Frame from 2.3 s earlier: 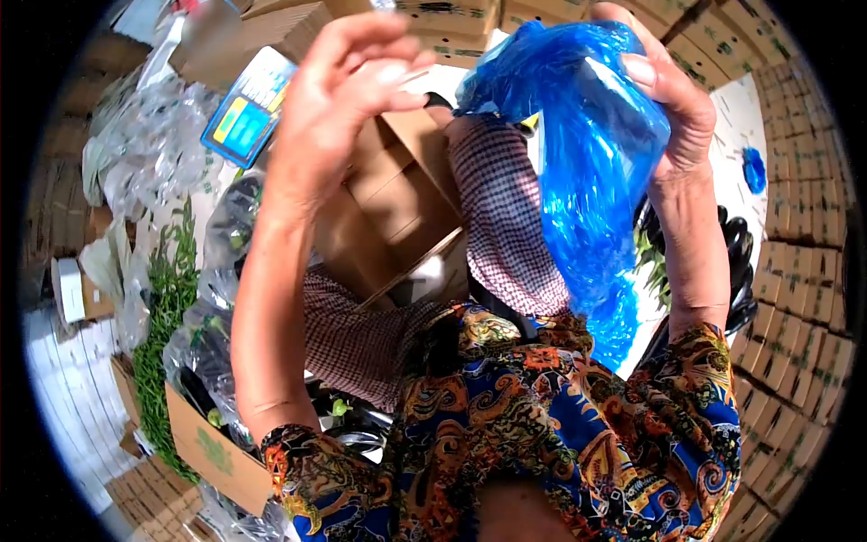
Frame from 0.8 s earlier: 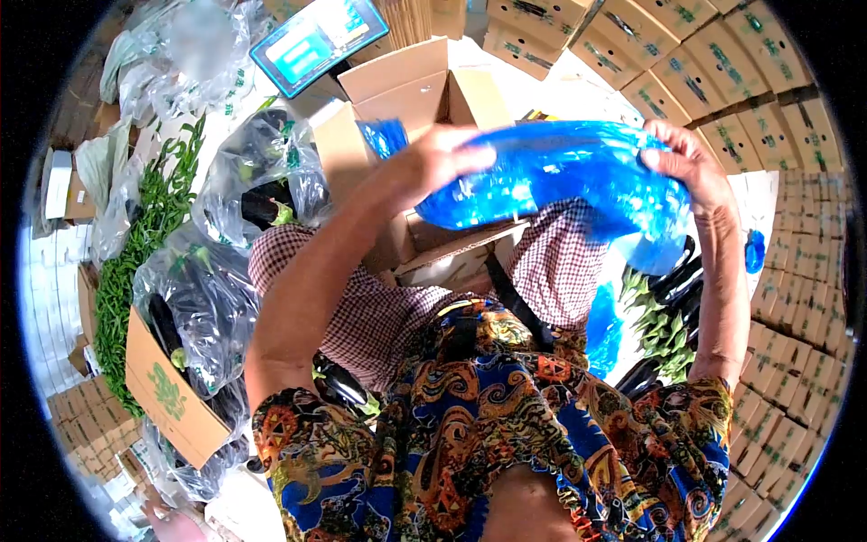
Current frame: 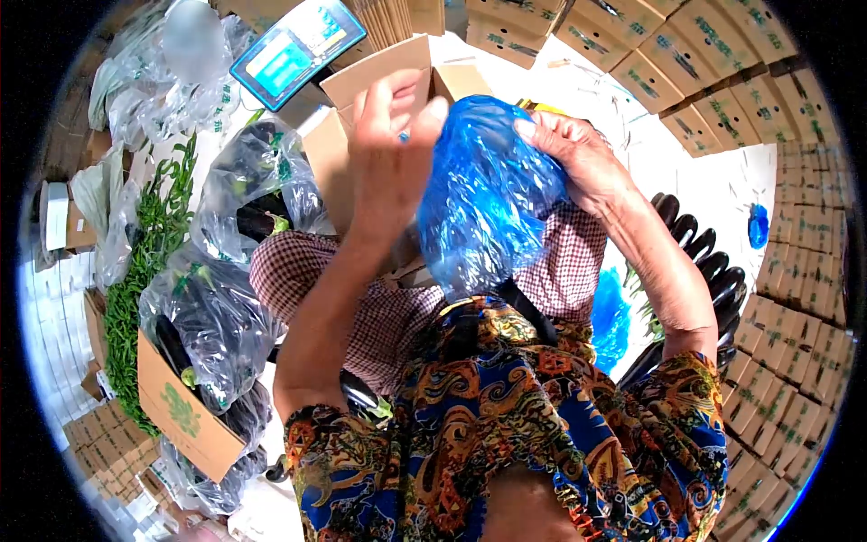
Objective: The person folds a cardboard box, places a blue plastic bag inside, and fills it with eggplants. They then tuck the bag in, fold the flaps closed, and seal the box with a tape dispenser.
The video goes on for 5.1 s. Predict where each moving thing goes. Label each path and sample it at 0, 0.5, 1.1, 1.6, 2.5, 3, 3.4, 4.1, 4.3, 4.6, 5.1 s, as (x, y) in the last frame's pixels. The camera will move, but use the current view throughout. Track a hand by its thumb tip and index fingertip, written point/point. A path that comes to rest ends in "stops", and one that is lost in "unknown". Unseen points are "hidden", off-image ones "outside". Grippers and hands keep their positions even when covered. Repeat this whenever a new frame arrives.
blue plastic bag: (485, 190) (466, 220) (470, 215) (486, 179) (451, 189) (413, 130) (403, 113) (395, 107) (395, 112) (396, 94) (415, 110)
left hand: (436, 101)/(413, 85) (420, 158)/(430, 153) (293, 140)/(300, 127) (305, 107)/(326, 107) (333, 221)/(342, 237) (271, 103)/(282, 107) (294, 102)/(304, 106) (280, 160)/(281, 157) (306, 126)/(304, 114) (377, 107)/(372, 66) (393, 172)/(399, 153)
right hand: (525, 129)/(518, 139) (488, 189)/(483, 165) (653, 227)/(650, 217) (690, 237)/(667, 186) (587, 170)/(578, 159) (507, 45)/(492, 48) (469, 21)/(465, 30) (482, 72)/(480, 57) (482, 87)/(480, 73) (480, 85)/(487, 75) (544, 160)/(533, 144)

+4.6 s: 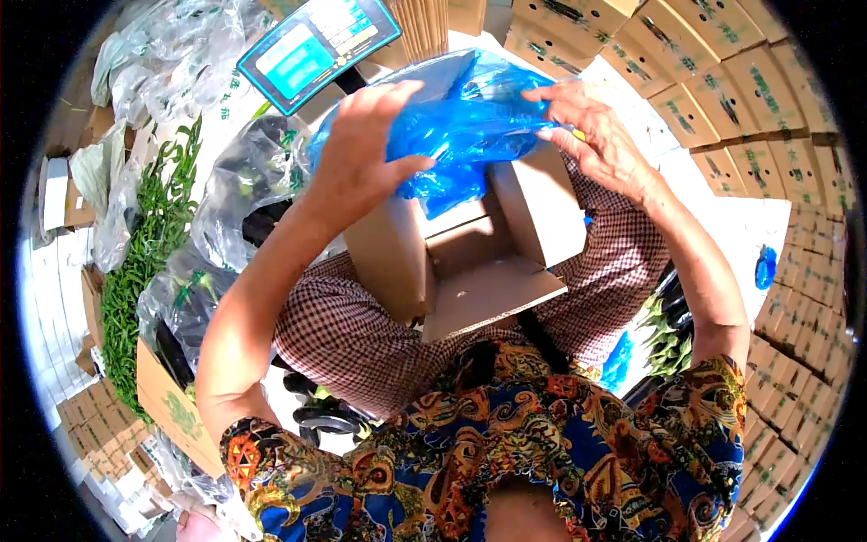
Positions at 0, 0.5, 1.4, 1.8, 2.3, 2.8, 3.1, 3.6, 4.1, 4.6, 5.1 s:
blue plastic bag: (447, 129) (465, 148) (467, 222) (440, 195) (436, 222) (447, 209) (432, 215) (462, 215) (453, 196) (474, 186) (449, 187)
long dark eggplant with green stem: hidden hidden (266, 230) (266, 230) (266, 230) (266, 230) (266, 230) (266, 230) (266, 230) (265, 228) (218, 273)
left hand: (424, 144)/(423, 92) (436, 223)/(446, 202) (405, 369)/(417, 361) (409, 346)/(416, 330) (303, 268)/(303, 237) (357, 240)/(356, 233) (310, 206)/(304, 196) (381, 116)/(387, 103) (302, 222)/(297, 210) (269, 234)/(266, 235) (212, 342)/(243, 290)
right hand: (544, 131)/(552, 119) (595, 222)/(586, 204) (611, 302)/(607, 295) (567, 256)/(566, 252) (597, 245)/(598, 237) (524, 224)/(549, 192) (507, 234)/(510, 210) (504, 257)/(500, 260) (457, 221)/(450, 201) (455, 227)/(443, 202) (471, 217)/(468, 210)

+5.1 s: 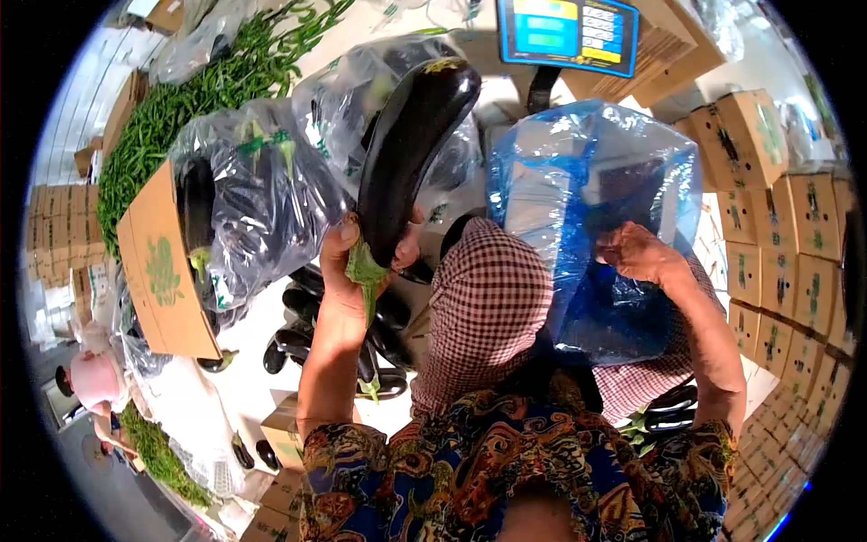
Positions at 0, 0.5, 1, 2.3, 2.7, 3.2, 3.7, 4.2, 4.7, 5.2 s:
long dark eggplant with green stem: (406, 156) (647, 163) (712, 220) hidden hidden hidden hidden hidden (563, 208) (563, 208)
long dark eggplant with a tan scar: hidden hidden hidden (391, 148) (389, 141) (389, 141) (387, 220) (686, 280) (715, 362) (713, 399)
left hand: (345, 223)/(405, 190) (615, 286)/(601, 184) (642, 323)/(664, 271) (477, 176)/(471, 148) (422, 166)/(383, 147) (410, 159)/(383, 143) (319, 263)/(362, 243) (612, 253)/(620, 194) (705, 226)/(690, 201) (668, 204)/(659, 186)
right hand: (606, 258)/(604, 251) (696, 280)/(671, 177) (752, 220)/(696, 197) (557, 234)/(586, 196) (550, 235)/(588, 200) (551, 238)/(587, 203) (570, 251)/(584, 241) (718, 265)/(758, 241) (685, 387)/(689, 382) (704, 431)/(698, 400)

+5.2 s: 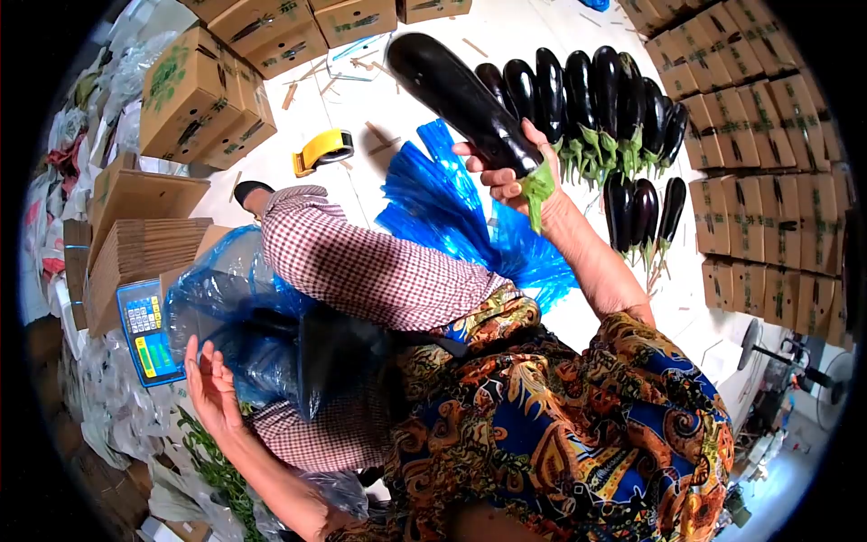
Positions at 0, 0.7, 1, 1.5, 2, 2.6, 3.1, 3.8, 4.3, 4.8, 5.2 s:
long dark eggplant with a tan scar: (465, 106) (465, 123) (475, 113) (460, 116) hidden hidden hidden hidden hidden hidden hidden
plump purple eggplant: hidden hidden hidden hidden hidden hidden (244, 447) (279, 415) (252, 447) (246, 499) (189, 432)
clear plastic sack of eggplants: (249, 417) (249, 417) (249, 417) (249, 417) (249, 417) (268, 416) (276, 387) (261, 410) (268, 397) (250, 403) (250, 403)
left hand: (190, 363)/(191, 339) (189, 391)/(185, 368) (199, 428)/(195, 411) (262, 442)/(261, 433) (287, 415)/(264, 415) (360, 444)/(360, 441) (273, 466)/(270, 462) (281, 380)/(280, 382) (249, 458)/(245, 444) (251, 501)/(249, 474) (202, 464)/(186, 446)
right hand: (531, 116)/(459, 150) (466, 158)/(470, 156) (473, 143)/(497, 132) (462, 160)/(487, 148) (240, 162)/(244, 152) (264, 424)/(260, 436) (271, 373)/(273, 366) (265, 434)/(266, 432) (264, 394)/(268, 399) (230, 445)/(221, 441) (155, 427)/(170, 431)

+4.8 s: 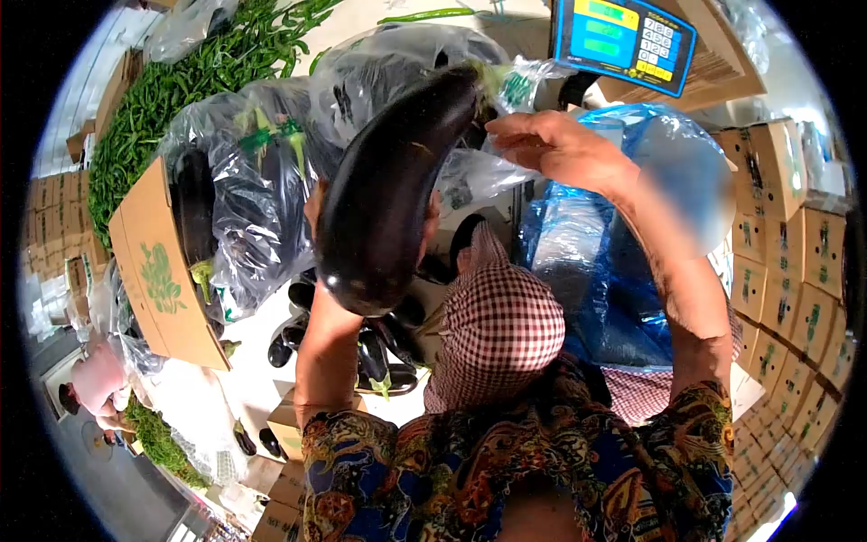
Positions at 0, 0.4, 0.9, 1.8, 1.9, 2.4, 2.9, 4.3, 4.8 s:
plump purple eggplant: (390, 187) (640, 165) (677, 286) hidden hidden hidden hidden hidden hidden
thick glossy black eggplant: hidden hidden hidden hidden hidden (462, 119) (469, 146) (548, 77) (646, 118)
clear plastic sack of eggplants: (393, 81) (393, 81) (393, 81) (419, 129) (421, 126) (431, 127) (423, 129) (432, 89) (432, 89)
left hand: (379, 197)/(415, 171) (594, 172)/(595, 111) (499, 185)/(495, 168) (473, 129)/(473, 107) (494, 89)/(501, 68) (465, 136)/(465, 125) (480, 123)/(485, 114) (525, 141)/(503, 82) (622, 190)/(604, 123)
right hand: (508, 164)/(487, 123) (689, 102)/(636, 94) (695, 242)/(667, 242) (634, 222)/(636, 228) (605, 202)/(608, 207) (532, 155)/(532, 160) (533, 171)/(517, 160) (596, 114)/(566, 74) (656, 144)/(637, 88)

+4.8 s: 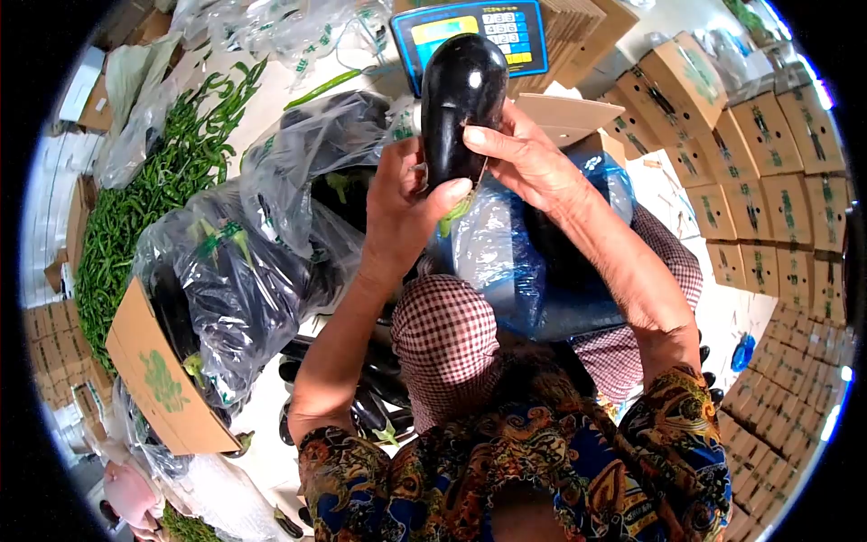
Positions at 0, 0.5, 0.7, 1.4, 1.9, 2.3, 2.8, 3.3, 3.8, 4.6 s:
blue plastic bag: (535, 257) (535, 257) (535, 257) (535, 245) (553, 232) (546, 226) (537, 225) (533, 202) (549, 225) (549, 190)
thick glossy black eggplant: (462, 115) (575, 168) (622, 166) (600, 255) (531, 192) (550, 195) (557, 181) stops
left hand: (463, 184)/(433, 138) (505, 123)/(520, 110) (497, 124)/(504, 121) (524, 164)/(533, 131) (537, 81)/(540, 85) (527, 73)/(533, 69) (538, 83)/(541, 86) (473, 60)/(471, 68) (428, 152)/(426, 151) (392, 156)/(381, 160)
right hand: (466, 134)/(454, 93) (628, 141)/(549, 130) (652, 138)/(569, 132) (598, 223)/(580, 232) (523, 181)/(553, 176) (548, 181)/(572, 163) (593, 174)/(594, 140) (635, 91)/(635, 102) (632, 135)/(633, 133) (438, 208)/(424, 199)

